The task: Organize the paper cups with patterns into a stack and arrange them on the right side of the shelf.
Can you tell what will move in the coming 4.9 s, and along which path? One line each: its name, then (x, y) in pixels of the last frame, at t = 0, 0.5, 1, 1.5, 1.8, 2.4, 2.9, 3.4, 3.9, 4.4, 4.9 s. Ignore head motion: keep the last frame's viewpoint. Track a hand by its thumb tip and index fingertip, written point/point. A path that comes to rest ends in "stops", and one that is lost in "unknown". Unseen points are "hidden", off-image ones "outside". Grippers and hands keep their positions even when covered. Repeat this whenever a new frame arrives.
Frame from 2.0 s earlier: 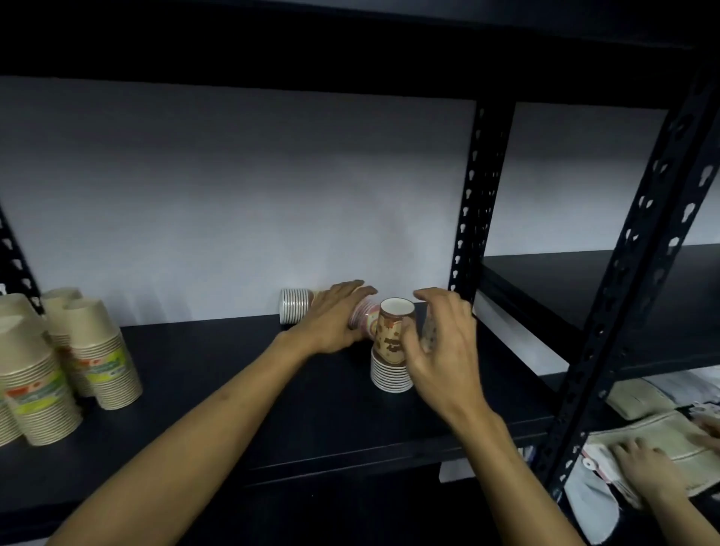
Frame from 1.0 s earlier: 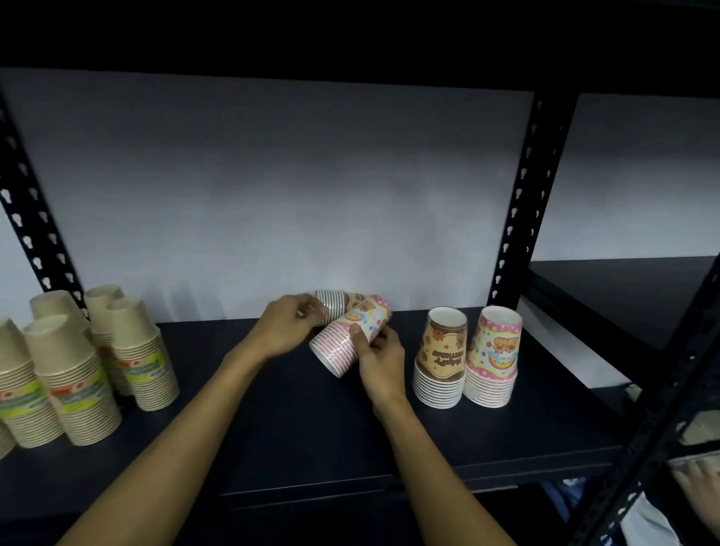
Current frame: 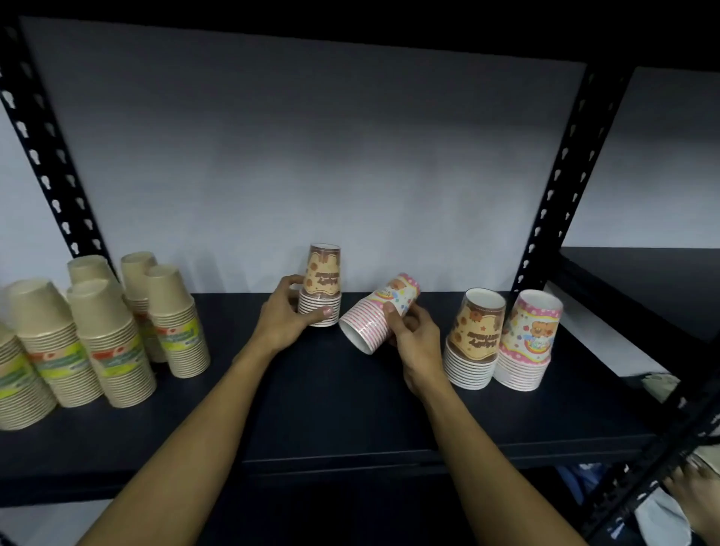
brown patterned paper cup stack: (322, 286) (308, 319) (311, 325) (312, 324) (319, 330) (341, 363) (453, 397) (500, 382) (489, 354) (479, 331) (477, 330)
pink patterned paper cup stack: (380, 313) (366, 323) (365, 323) (366, 321) (373, 331) (391, 353) (499, 387) (550, 381) (541, 357) (530, 336) (530, 334)
left hand: (332, 313)/(308, 283) (328, 351)/(301, 309) (325, 352)/(301, 316) (323, 350)/(304, 315) (325, 358)/(307, 319) (348, 395)/(320, 352) (453, 431)/(420, 376) (507, 418)/(464, 369) (496, 388)/(464, 350) (487, 362)/(459, 330) (496, 377)/(439, 330)
right hand: (385, 308)/(395, 303) (366, 340)/(386, 295) (355, 346)/(383, 315) (358, 344)/(380, 314) (355, 354)/(385, 321) (381, 382)/(405, 343) (495, 421)/(513, 378) (549, 413)/(563, 370) (537, 384)/(556, 359) (524, 359)/(543, 336) (517, 375)/(563, 322)

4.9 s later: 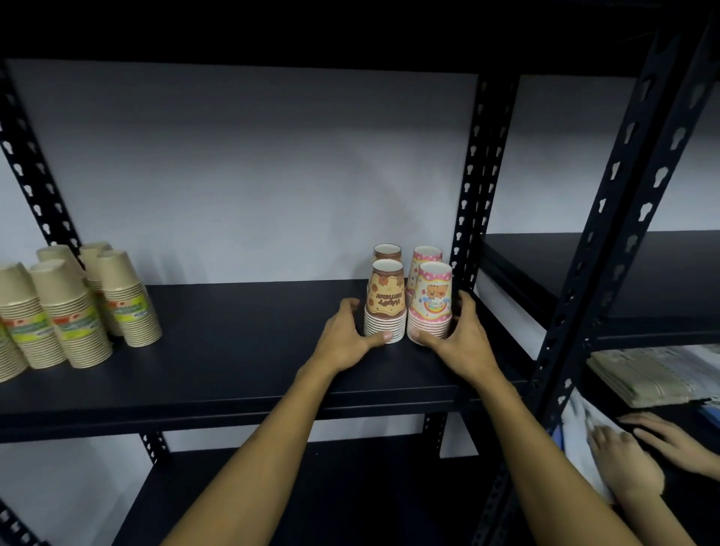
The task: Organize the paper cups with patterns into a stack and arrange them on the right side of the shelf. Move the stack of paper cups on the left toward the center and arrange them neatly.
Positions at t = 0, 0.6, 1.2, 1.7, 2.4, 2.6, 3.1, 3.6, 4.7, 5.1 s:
beige paper cup stack: (71, 314) (71, 314) (71, 314) (71, 314) (85, 311) (89, 314) (157, 307) (218, 290) (237, 265) (237, 264)
beige paper cup stack: (129, 298) (129, 298) (129, 298) (129, 298) (128, 302) (132, 304) (191, 299) (248, 286) (260, 264) (260, 263)
left hand: (395, 337)/(358, 304) (370, 360)/(345, 337) (303, 387)/(301, 357) (116, 377)/(102, 369) (100, 339)/(69, 328) (106, 341)/(81, 328) (166, 338)/(155, 317) (224, 322)/(216, 300) (238, 293)/(231, 281) (238, 296)/(231, 282)
right hand: (410, 334)/(458, 291) (426, 346)/(453, 340) (405, 375)/(437, 369) (195, 376)/(222, 354) (124, 331)/(141, 303) (126, 333)/(142, 306) (182, 330)/(198, 304) (241, 316)/(254, 290) (257, 291)/(268, 270) (259, 289)/(269, 273)

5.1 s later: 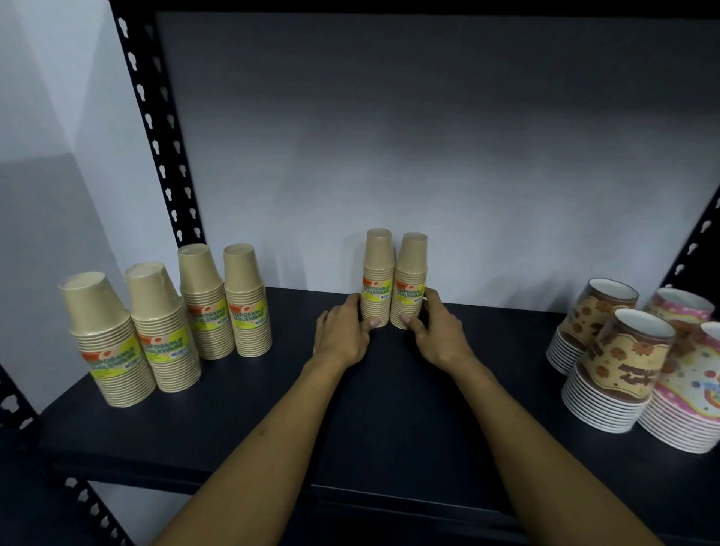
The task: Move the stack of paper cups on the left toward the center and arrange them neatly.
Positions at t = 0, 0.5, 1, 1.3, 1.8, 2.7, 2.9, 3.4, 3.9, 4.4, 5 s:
beige paper cup stack: (109, 340) (109, 340) (109, 340) (109, 340) (109, 340) (109, 340) (109, 340) (109, 339) (130, 342) (235, 344) (354, 320)
beige paper cup stack: (163, 328) (163, 328) (163, 328) (163, 328) (163, 328) (163, 328) (163, 328) (163, 328) (175, 330) (278, 340) (392, 320)
left hand: (375, 318)/(364, 298) (374, 316)/(364, 297) (375, 321)/(361, 300) (367, 334)/(347, 309) (363, 389)/(339, 357) (365, 402)/(336, 368) (351, 412)/(326, 382) (141, 375)/(58, 344) (143, 387)/(113, 353) (246, 396)/(229, 347) (366, 366)/(343, 333)
right hand: (404, 314)/(415, 293) (405, 313)/(415, 291) (395, 327)/(415, 293) (393, 328)/(416, 301) (392, 384)/(413, 352) (390, 393)/(398, 363) (389, 393)/(391, 367) (189, 386)/(202, 342) (155, 377)/(179, 338) (259, 384)/(288, 358) (374, 358)/(395, 328)

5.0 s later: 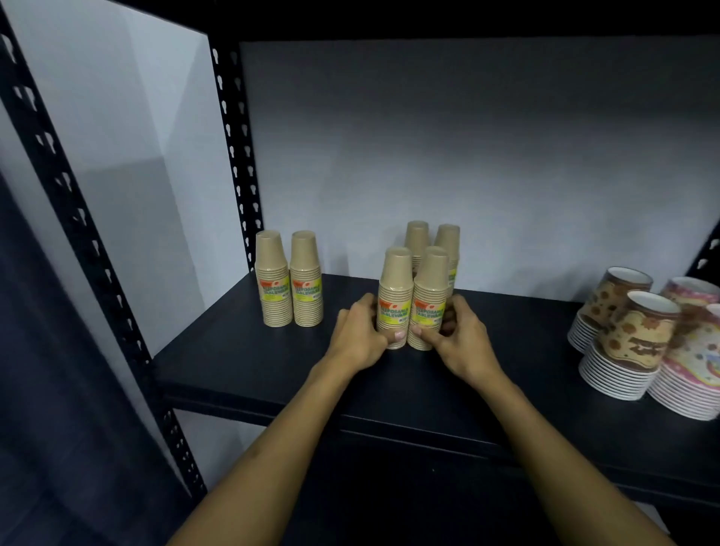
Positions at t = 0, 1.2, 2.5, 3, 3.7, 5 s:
beige paper cup stack: (395, 298) (418, 276) stops
beige paper cup stack: (429, 298) (448, 277) (449, 286) stops
left hand: (406, 336)/(386, 308) (414, 287)/(391, 270) (404, 347)/(385, 319) (402, 358)/(384, 331) (377, 374)/(364, 349) (290, 322)/(269, 302)
right hand: (413, 329)/(431, 305) (438, 293)/(464, 274) (443, 352)/(455, 333) (435, 359)/(445, 343) (413, 364)/(411, 349) (302, 322)/(315, 298)

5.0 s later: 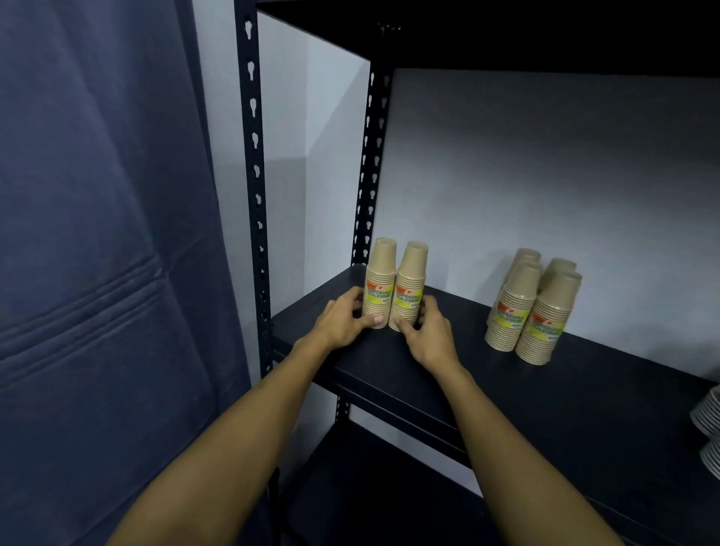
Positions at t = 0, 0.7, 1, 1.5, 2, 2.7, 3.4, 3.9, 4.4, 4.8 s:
beige paper cup stack: (379, 284) (454, 317) (499, 327) (511, 323) (511, 322) (511, 322) (509, 322) (503, 323) stops
beige paper cup stack: (408, 286) (491, 327) (538, 339) (549, 336) (549, 334) (548, 335) (546, 335) stops
left hand: (388, 317)/(370, 295) (455, 359)/(446, 327) (496, 367)/(486, 336) (510, 363)/(489, 341) (512, 361)/(489, 337) (499, 259)/(497, 279) (504, 288)/(532, 307) (503, 289)/(528, 306) (481, 277)/(486, 295) (486, 326)/(476, 317)
right hand: (397, 320)/(412, 301) (474, 365)/(494, 336) (518, 378)/(540, 353) (529, 371)/(549, 355) (528, 367)/(546, 350) (613, 293)/(585, 301) (580, 305)/(535, 301) (574, 308)/(529, 305) (592, 313)/(571, 313) (543, 361)/(561, 353)

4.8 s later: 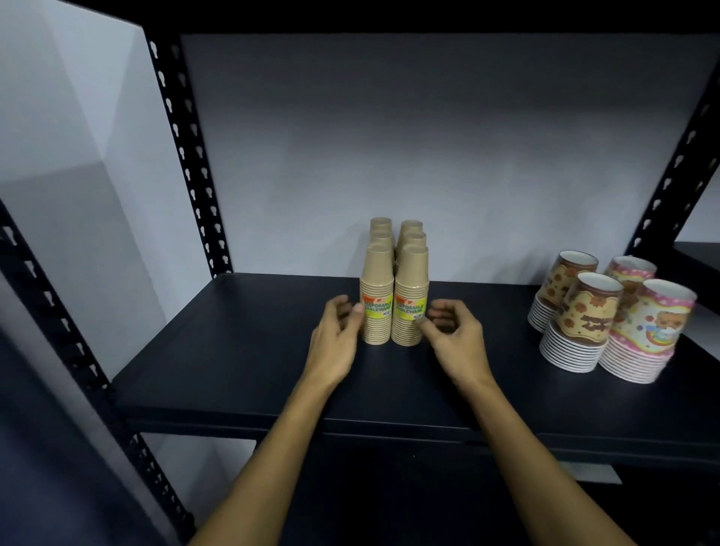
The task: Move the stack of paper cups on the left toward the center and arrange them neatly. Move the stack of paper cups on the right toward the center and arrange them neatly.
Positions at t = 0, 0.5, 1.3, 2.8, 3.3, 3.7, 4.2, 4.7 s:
brown patterned paper cup stack: (583, 321) (583, 321) (583, 321) (488, 307) (459, 286) (456, 281) stops
pink patterned paper cup stack: (648, 330) (648, 330) (648, 330) (533, 313) (495, 291) (488, 284) stops
beige paper cup stack: (377, 295) (379, 295) (479, 298) stops
beige paper cup stack: (411, 296) (410, 295) (439, 306) stops
left hand: (361, 305)/(351, 297) (385, 335)/(365, 312) (448, 381)/(420, 365) (500, 284)/(494, 262) (462, 261)/(455, 248) (458, 257)/(451, 244) stops
right hand: (417, 321)/(429, 307) (408, 324)/(420, 307) (499, 392)/(492, 361) (541, 286)/(539, 260) (498, 267)/(501, 246) (491, 263)/(493, 235) (487, 262)/(493, 233) (484, 263)/(491, 243)

